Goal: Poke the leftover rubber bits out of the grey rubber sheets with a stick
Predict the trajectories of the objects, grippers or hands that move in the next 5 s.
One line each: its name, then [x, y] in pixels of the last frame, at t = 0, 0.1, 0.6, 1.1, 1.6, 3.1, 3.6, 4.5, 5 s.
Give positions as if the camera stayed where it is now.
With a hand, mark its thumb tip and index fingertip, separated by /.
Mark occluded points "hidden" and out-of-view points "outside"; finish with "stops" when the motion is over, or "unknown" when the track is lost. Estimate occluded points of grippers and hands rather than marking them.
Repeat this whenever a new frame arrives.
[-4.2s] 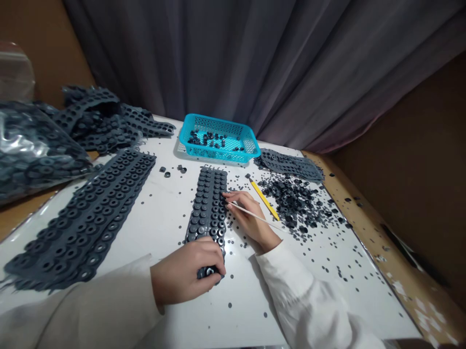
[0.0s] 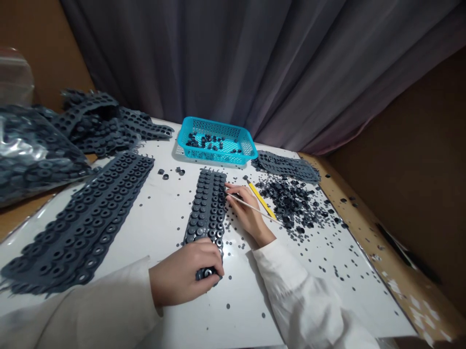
grey rubber sheet: [206, 222] [205, 222] [205, 222] [206, 222] [206, 222] [206, 222] [207, 223] [209, 236] [202, 233]
thin white stick: [253, 208] [249, 209] [243, 215] [249, 206] [252, 207] [247, 206] [263, 198] [269, 196] [260, 188]
left hand: [216, 274]/[224, 281] [216, 274]/[224, 281] [217, 274]/[224, 280] [217, 275]/[224, 280] [215, 276]/[223, 281] [215, 278]/[223, 283] [216, 276]/[224, 284] [223, 208]/[229, 200] [212, 180]/[207, 172]
right hand: [229, 196]/[226, 195] [225, 198]/[222, 197] [221, 198]/[215, 196] [231, 191]/[227, 187] [227, 195]/[224, 194] [225, 190]/[220, 186] [238, 183]/[236, 183] [243, 181]/[241, 182] [247, 184]/[244, 185]

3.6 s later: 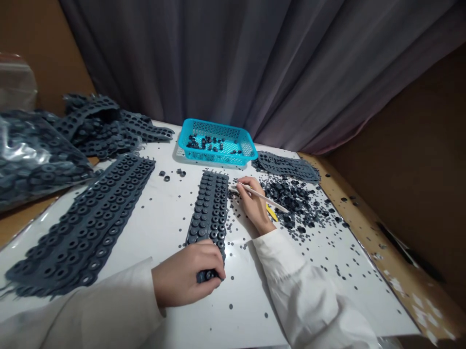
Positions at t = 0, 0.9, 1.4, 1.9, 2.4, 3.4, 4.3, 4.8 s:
grey rubber sheet: [208, 224] [211, 237] [204, 234] stops
thin white stick: [264, 198] [270, 196] [261, 189] [272, 193] [264, 204] [262, 218] [266, 218] [271, 214]
left hand: [219, 276]/[226, 284] [225, 209]/[230, 200] [213, 181]/[208, 173] [218, 174]/[212, 179] [218, 205]/[211, 167] [216, 201]/[203, 172] unknown
right hand: [239, 184]/[237, 184] [243, 182]/[242, 183] [247, 184]/[245, 186] [240, 186]/[238, 186] [232, 199]/[230, 199] [230, 208]/[229, 209] [235, 202]/[235, 203] [243, 196]/[241, 196]

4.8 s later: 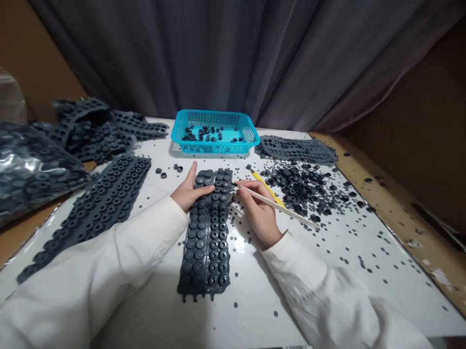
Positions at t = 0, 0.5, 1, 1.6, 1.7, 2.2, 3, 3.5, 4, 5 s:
thin white stick: [275, 205] [270, 215] [270, 222] [272, 221] [271, 222] [268, 226] [268, 218] [271, 220] [264, 231] [276, 212]
left hand: [217, 185]/[196, 163] [216, 186]/[215, 171] [220, 191]/[203, 162] [218, 192]/[200, 164] [217, 190]/[201, 164] [218, 188]/[202, 166] [219, 188]/[204, 167] [221, 188]/[214, 167] stops
right hand: [242, 187]/[240, 187] [235, 195]/[234, 193] [233, 200]/[231, 198] [230, 202]/[229, 199] [230, 204]/[228, 200] [229, 205]/[226, 202] [241, 190]/[239, 185] [231, 199]/[230, 196] [229, 200]/[224, 198] [237, 193]/[236, 192]

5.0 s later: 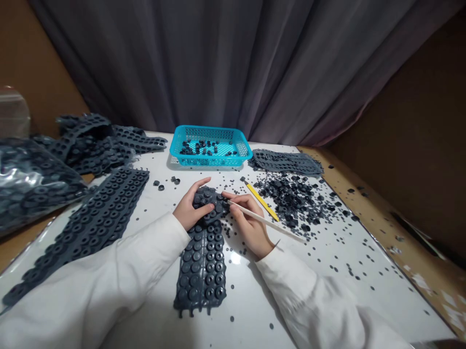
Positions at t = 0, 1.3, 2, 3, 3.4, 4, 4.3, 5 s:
thin white stick: [268, 222] [265, 234] [255, 224] [264, 221] [267, 221] [266, 219] [263, 222] [255, 240]
right hand: [232, 205]/[231, 204] [226, 214]/[224, 211] [232, 204]/[225, 200] [231, 207]/[228, 206] [231, 208]/[229, 208] [231, 207]/[229, 207] [229, 208]/[228, 207] [225, 209]/[218, 205]

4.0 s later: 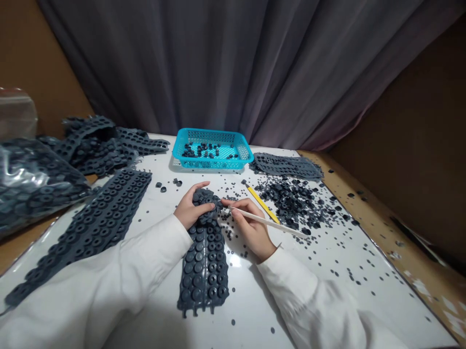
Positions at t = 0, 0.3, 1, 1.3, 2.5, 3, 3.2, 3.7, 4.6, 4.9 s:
thin white stick: [267, 222] [265, 225] [256, 243] [264, 225] [270, 218] [267, 218] [267, 223] [262, 237] [255, 246] [268, 231]
right hand: [233, 209]/[231, 209] [231, 210]/[230, 210] [227, 212]/[220, 208] [237, 202]/[234, 198] [238, 202]/[236, 201] [236, 205]/[234, 204] [233, 207]/[231, 206] [227, 217]/[223, 214] [229, 213]/[222, 208] [238, 205]/[235, 201]

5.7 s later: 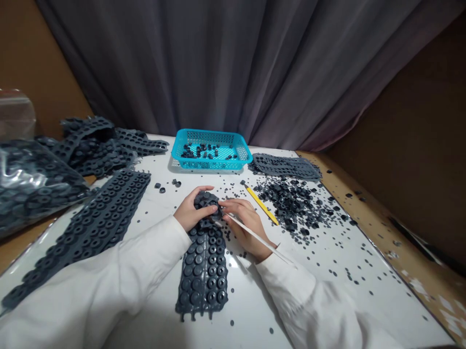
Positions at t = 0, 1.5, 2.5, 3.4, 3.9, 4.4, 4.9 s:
grey rubber sheet: [205, 246] [205, 245] [205, 239] stops
thin white stick: [260, 239] [267, 219] [269, 218] outside outside outside [256, 347]
left hand: [217, 206]/[212, 189] [215, 200]/[208, 183] [204, 194]/[199, 172] [178, 346]/[196, 312] [179, 345]/[195, 313] [180, 346]/[192, 318] outside/[201, 309]
right hand: [225, 217]/[221, 213] [238, 200]/[238, 203] [236, 201]/[234, 202] [205, 326]/[205, 323] [206, 325]/[205, 320] [208, 319]/[204, 319] [209, 291]/[201, 290]

